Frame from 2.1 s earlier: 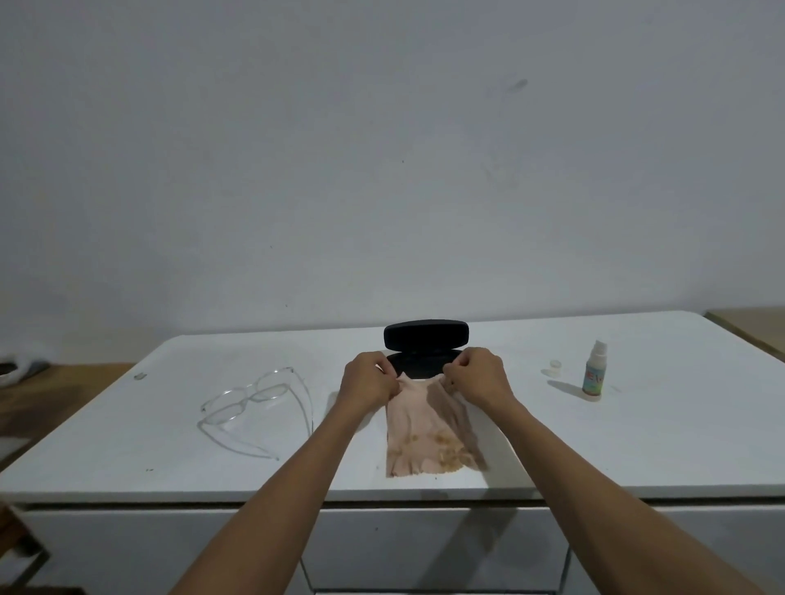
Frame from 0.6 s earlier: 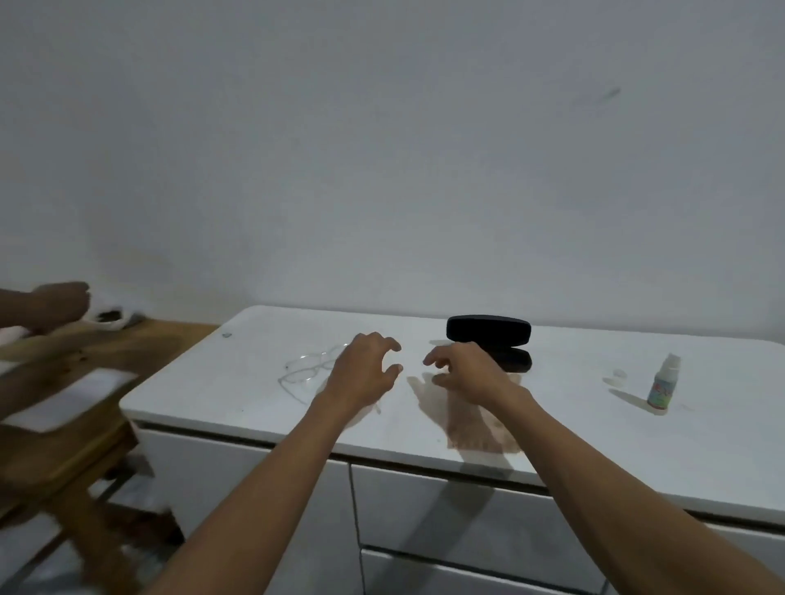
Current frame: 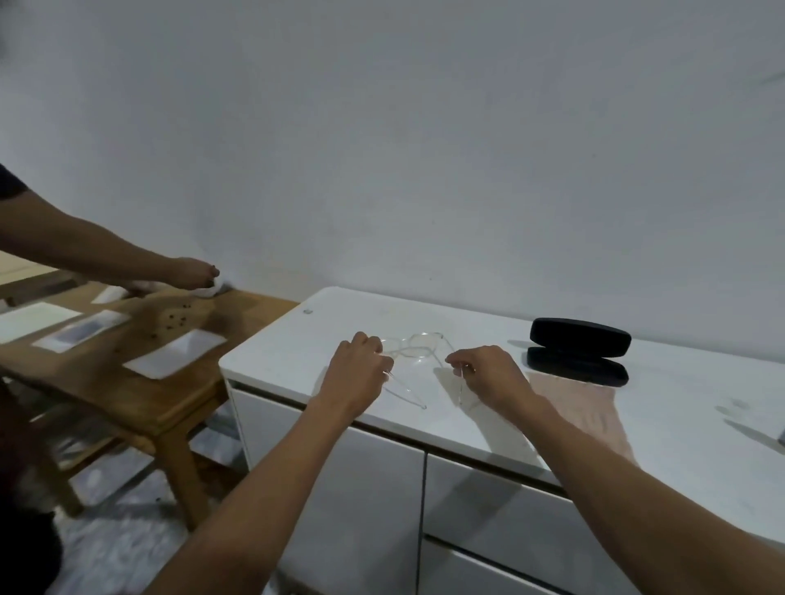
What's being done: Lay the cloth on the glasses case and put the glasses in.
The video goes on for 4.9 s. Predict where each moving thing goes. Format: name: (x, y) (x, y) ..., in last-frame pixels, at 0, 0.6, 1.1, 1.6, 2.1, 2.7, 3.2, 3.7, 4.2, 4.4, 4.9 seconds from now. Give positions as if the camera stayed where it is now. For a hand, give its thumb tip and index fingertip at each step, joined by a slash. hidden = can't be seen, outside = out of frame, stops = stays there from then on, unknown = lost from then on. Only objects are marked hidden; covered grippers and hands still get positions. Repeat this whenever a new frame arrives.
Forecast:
clear-framed eyeglasses: (411, 347) (520, 353) (584, 402) (583, 414) stops
peach cleaning cloth: (586, 415) (586, 415) (586, 415) (586, 415) (575, 426) (576, 425) (579, 425) (582, 436) (587, 435) (587, 436) (586, 423)
left hand: (380, 373)/(386, 370) (489, 323)/(486, 318) (553, 369)/(551, 363) (528, 384)/(549, 362) (537, 369)/(539, 371) (540, 384)/(542, 379) (537, 375)/(553, 379) (516, 373)/(542, 380) (533, 441)/(544, 435) (543, 450)/(548, 440) (544, 408)/(546, 411)
right hand: (476, 367)/(452, 360) (583, 319)/(574, 320) (657, 373)/(647, 377) (677, 404)/(645, 368) (614, 388)/(614, 386) (615, 391)/(618, 395) (635, 393)/(620, 396) (651, 392)/(633, 398) (651, 458)/(641, 447) (638, 469)/(633, 458) (638, 424)/(635, 427)

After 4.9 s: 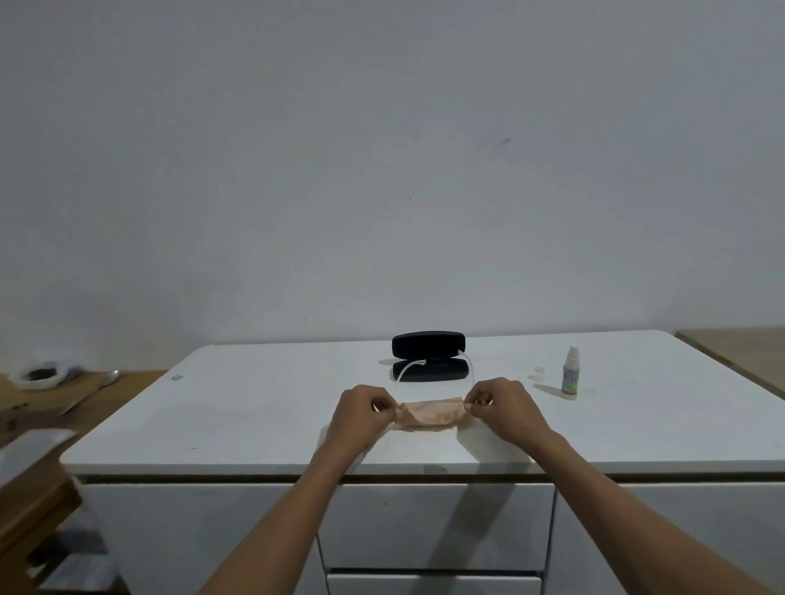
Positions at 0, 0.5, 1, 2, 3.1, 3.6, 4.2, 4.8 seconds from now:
clear-framed eyeglasses: (432, 409) (432, 409) (432, 403) (429, 400) (425, 403) (425, 368) (427, 358) (427, 358)
peach cleaning cloth: (432, 416) (431, 411) (431, 412) (431, 412) (425, 412) (423, 375) (425, 362) (426, 366)
left hand: (397, 413)/(399, 414) (395, 397)/(393, 412) (391, 399)/(397, 392) (390, 407)/(399, 399) (410, 422)/(412, 397) (406, 386)/(412, 363) (409, 373)/(414, 353) (404, 365)/(410, 353)
right hand: (468, 405)/(466, 408) (464, 397)/(474, 412) (469, 390)/(470, 388) (473, 393)/(453, 393) (452, 423)/(437, 394) (451, 376)/(435, 358) (449, 369)/(432, 346) (450, 362)/(441, 352)

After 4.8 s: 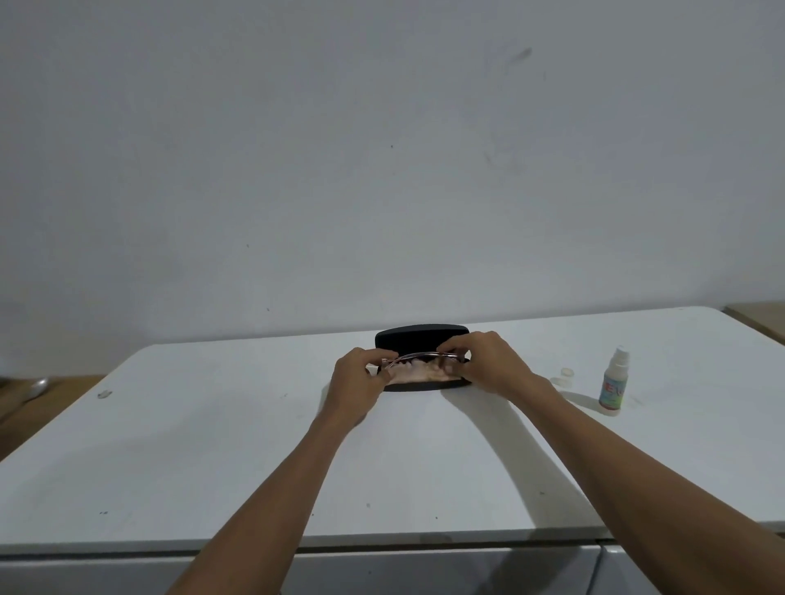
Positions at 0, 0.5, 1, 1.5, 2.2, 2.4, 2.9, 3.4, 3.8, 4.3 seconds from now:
black glasses case: (422, 352) (422, 352) (422, 352) (422, 352) (423, 355) (424, 354) (423, 365) (424, 370) (421, 370) (411, 332)
left hand: (392, 370)/(398, 355) (392, 373)/(397, 357) (390, 386)/(393, 380) (389, 380)/(391, 383) (380, 329)/(378, 336) (392, 322)/(393, 337) (394, 362)/(393, 354) (397, 394)/(392, 364) (401, 393)/(392, 366) (392, 353)/(385, 332)
right hand: (450, 366)/(439, 351) (451, 361)/(442, 354) (459, 373)/(457, 381) (462, 375)/(458, 380) (455, 322)/(464, 311) (444, 321)/(443, 327) (448, 359)/(452, 353) (454, 381)/(457, 366) (447, 386)/(458, 369) (433, 344)/(441, 330)

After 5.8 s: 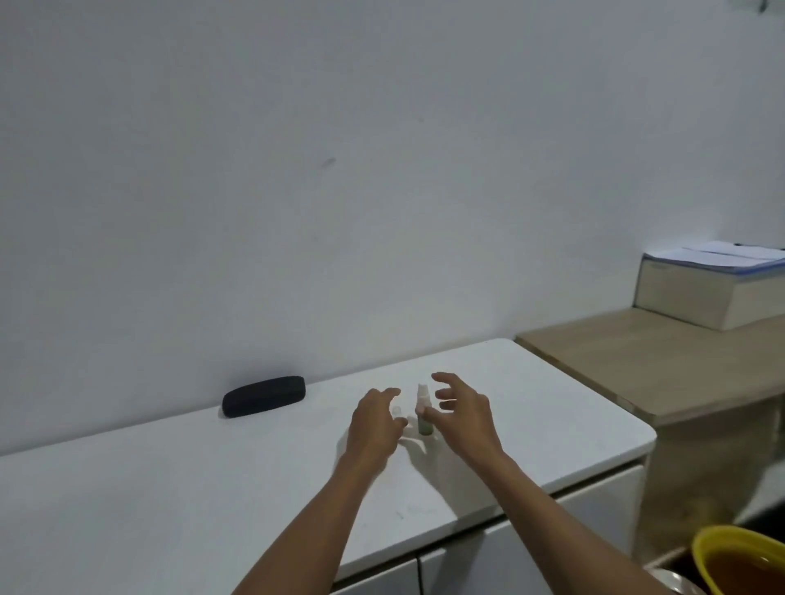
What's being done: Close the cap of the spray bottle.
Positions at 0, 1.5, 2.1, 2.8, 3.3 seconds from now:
small spray bottle: (424, 410) (423, 412) (409, 398) (329, 363) (329, 365)
small clear bottle cap: (397, 412) (423, 390) (409, 373) (328, 345) (328, 346)
left hand: (400, 418)/(396, 389) (424, 389)/(425, 383) (354, 415)/(340, 404) (302, 422)/(263, 411) (301, 422)/(263, 411)
right hand: (417, 411)/(429, 379) (416, 409)/(415, 400) (403, 398)/(405, 391) (324, 362)/(329, 356) (323, 371)/(338, 354)

